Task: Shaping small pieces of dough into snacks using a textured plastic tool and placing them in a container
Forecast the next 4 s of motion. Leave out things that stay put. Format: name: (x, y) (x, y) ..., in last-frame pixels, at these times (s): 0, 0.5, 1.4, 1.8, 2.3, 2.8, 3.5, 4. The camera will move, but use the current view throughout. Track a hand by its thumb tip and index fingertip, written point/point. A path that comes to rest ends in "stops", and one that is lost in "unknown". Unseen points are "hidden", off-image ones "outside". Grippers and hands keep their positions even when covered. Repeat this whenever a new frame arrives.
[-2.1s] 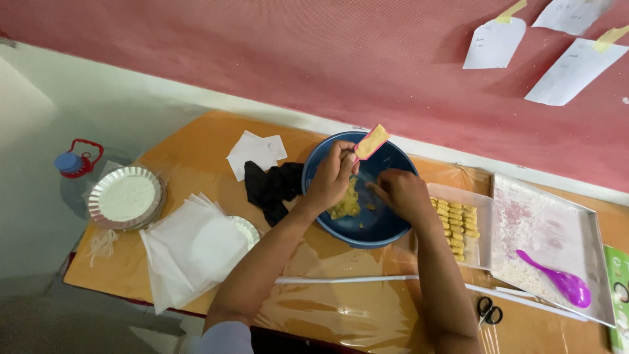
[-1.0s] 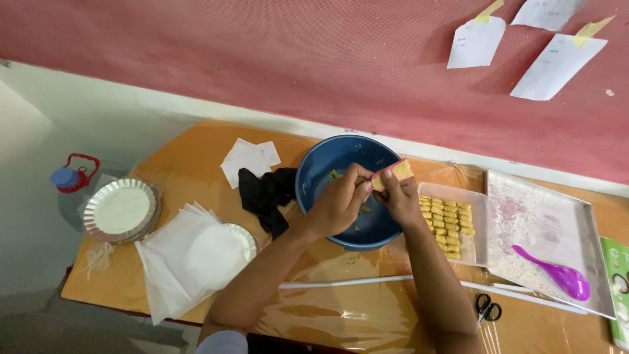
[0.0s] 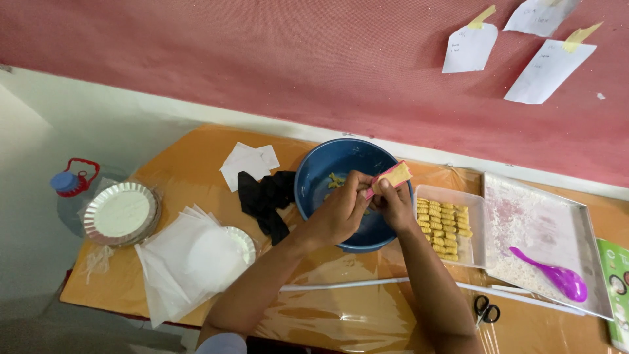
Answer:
pink ridged plastic paddle: (389, 178) (387, 178) (391, 183) (370, 163) (372, 164) (375, 170) (376, 180) (375, 182)
small yellow dough piece: (393, 176) (390, 176) (394, 182) (372, 160) (375, 161) (380, 168) (382, 179) (383, 179)
left hand: (365, 189)/(373, 183) (362, 186)/(371, 179) (364, 189)/(373, 181) (350, 178)/(359, 167) (349, 184)/(360, 172) (351, 186)/(362, 180) (349, 198)/(360, 188) (349, 200)/(360, 190)
right hand: (382, 179)/(375, 193) (381, 188)/(376, 196) (424, 169)/(396, 181) (353, 180)/(401, 139) (358, 174)/(402, 139) (357, 181)/(404, 139) (360, 194)/(407, 140) (368, 194)/(416, 138)

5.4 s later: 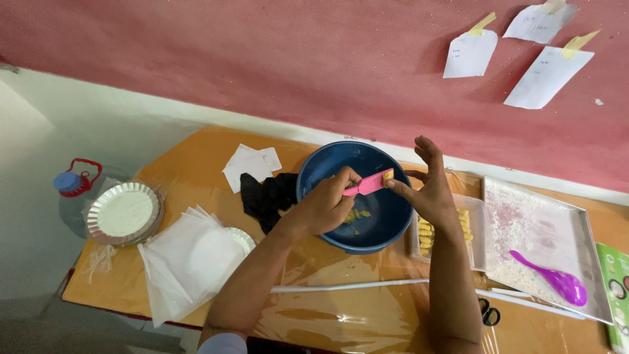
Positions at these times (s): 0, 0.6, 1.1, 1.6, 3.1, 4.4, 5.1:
pink ridged plastic paddle: (374, 183) (375, 181) (373, 178) (371, 167) (368, 165) (335, 129) (330, 132)
small yellow dough piece: (388, 177) (392, 174) (395, 167) (469, 178) hidden hidden hidden
left hand: (348, 195)/(358, 189) (349, 195)/(359, 189) (346, 190)/(358, 184) (345, 183)/(356, 178) (337, 187)/(352, 176) (329, 154)/(339, 152) (330, 149)/(329, 162)
right hand: (385, 185)/(422, 139) (385, 184)/(409, 146) (393, 174)/(398, 169) (468, 180)/(474, 178) (469, 245)/(469, 234) (348, 199)/(343, 189) (338, 190)/(337, 186)

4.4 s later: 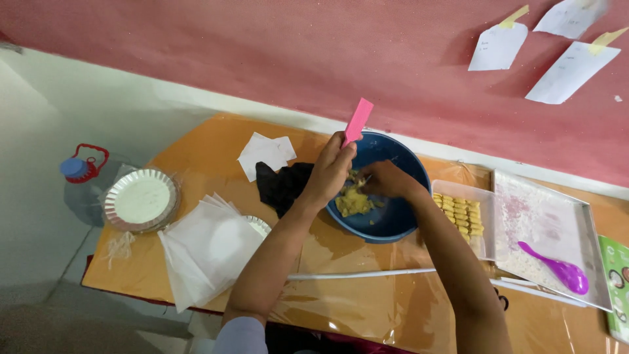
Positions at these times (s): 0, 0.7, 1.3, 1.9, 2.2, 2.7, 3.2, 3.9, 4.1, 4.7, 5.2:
pink ridged plastic paddle: (358, 120) (348, 122) (348, 121) (373, 139) (383, 155) (383, 156) (386, 154) (396, 163) (393, 167) (398, 170) (389, 172)
small yellow dough piece: hidden hidden hidden (395, 155) (394, 159) (387, 159) (384, 159) (391, 168) (387, 172) (390, 177) (385, 175)
left hand: (351, 145)/(361, 142) (349, 140)/(346, 152) (346, 137)/(347, 152) (365, 156)/(372, 163) (371, 169)/(376, 176) (372, 167)/(368, 186) (382, 158)/(366, 186) (385, 168)/(381, 194) (371, 172)/(381, 170) (377, 178)/(384, 190) (369, 174)/(373, 177)
right hand: (361, 190)/(355, 179) (349, 181)/(347, 176) (347, 182)/(344, 175) (397, 162)/(406, 152) (389, 166)/(402, 156) (385, 164)/(387, 162) (388, 163)/(397, 156) (397, 164)/(385, 170) (397, 163)/(382, 177) (399, 166)/(385, 182) (405, 169)/(409, 143)

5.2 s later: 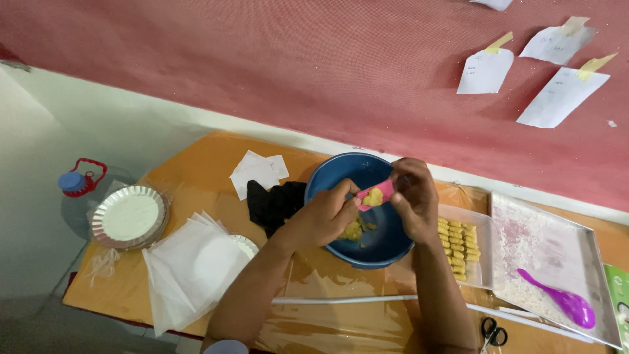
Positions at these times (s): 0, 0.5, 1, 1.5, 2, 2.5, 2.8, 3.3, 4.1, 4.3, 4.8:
pink ridged plastic paddle: (376, 195) (372, 211) (379, 195) (386, 194) stops
small yellow dough piece: (372, 198) (369, 213) (375, 198) (379, 199) stops
left hand: (355, 197)/(361, 199) (355, 206)/(355, 215) (358, 197)/(363, 208) (364, 200)/(367, 208) (359, 205)/(365, 206) (363, 210)/(365, 211) (364, 205)/(365, 206) (360, 203)/(365, 203) stops
right hand: (393, 193)/(397, 165) (367, 223)/(366, 207) (384, 211)/(399, 159) (383, 192)/(373, 210) (396, 191)/(373, 210) (381, 194)/(375, 212) (389, 195)/(370, 209) (367, 196)/(368, 210) (371, 195)/(370, 212) stops

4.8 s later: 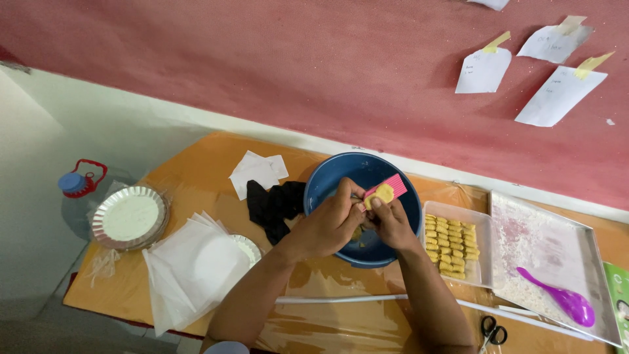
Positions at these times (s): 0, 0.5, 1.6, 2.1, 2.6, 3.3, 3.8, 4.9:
right hand: (374, 198)/(372, 215) (369, 201)/(369, 216) (383, 203)/(371, 215) (391, 196)/(368, 209) (382, 193)/(376, 207) (387, 192)/(382, 208) (392, 189)/(386, 203) (396, 189)/(387, 205)

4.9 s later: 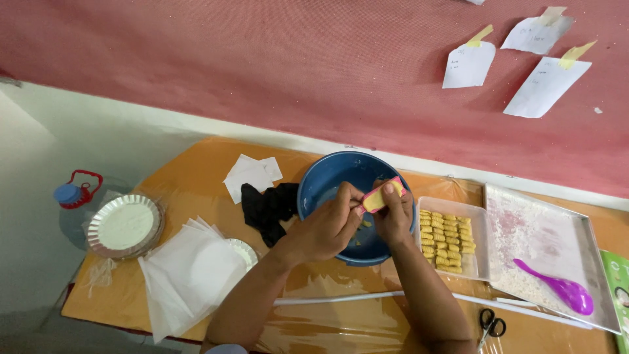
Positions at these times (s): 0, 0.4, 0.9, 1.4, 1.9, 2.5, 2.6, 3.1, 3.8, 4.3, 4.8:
pink ridged plastic paddle: (383, 195) (383, 195) (381, 196) (381, 198) (378, 194) (378, 198) (378, 199) (382, 203) (366, 175) (350, 164) (374, 191)
small yellow dough piece: (380, 197) (380, 197) (382, 196) (381, 198) (379, 194) (380, 198) (379, 200) (385, 202) (368, 174) (351, 163) (376, 190)
left hand: (359, 208)/(362, 207) (357, 206)/(361, 206) (356, 209)/(360, 207) (357, 209)/(363, 207) (352, 205)/(358, 205) (352, 209)/(357, 210) (354, 210)/(360, 209) (357, 212)/(362, 211) (339, 187)/(347, 187) (329, 182)/(336, 181) (348, 201)/(354, 205)
right hand: (388, 186)/(381, 202) (389, 183)/(382, 198) (392, 192)/(388, 198) (405, 179)/(391, 200) (392, 180)/(389, 200) (408, 192)/(390, 194) (399, 183)/(392, 193) (411, 181)/(394, 202) (382, 186)/(393, 190) (379, 209)/(372, 201) (393, 189)/(371, 196)

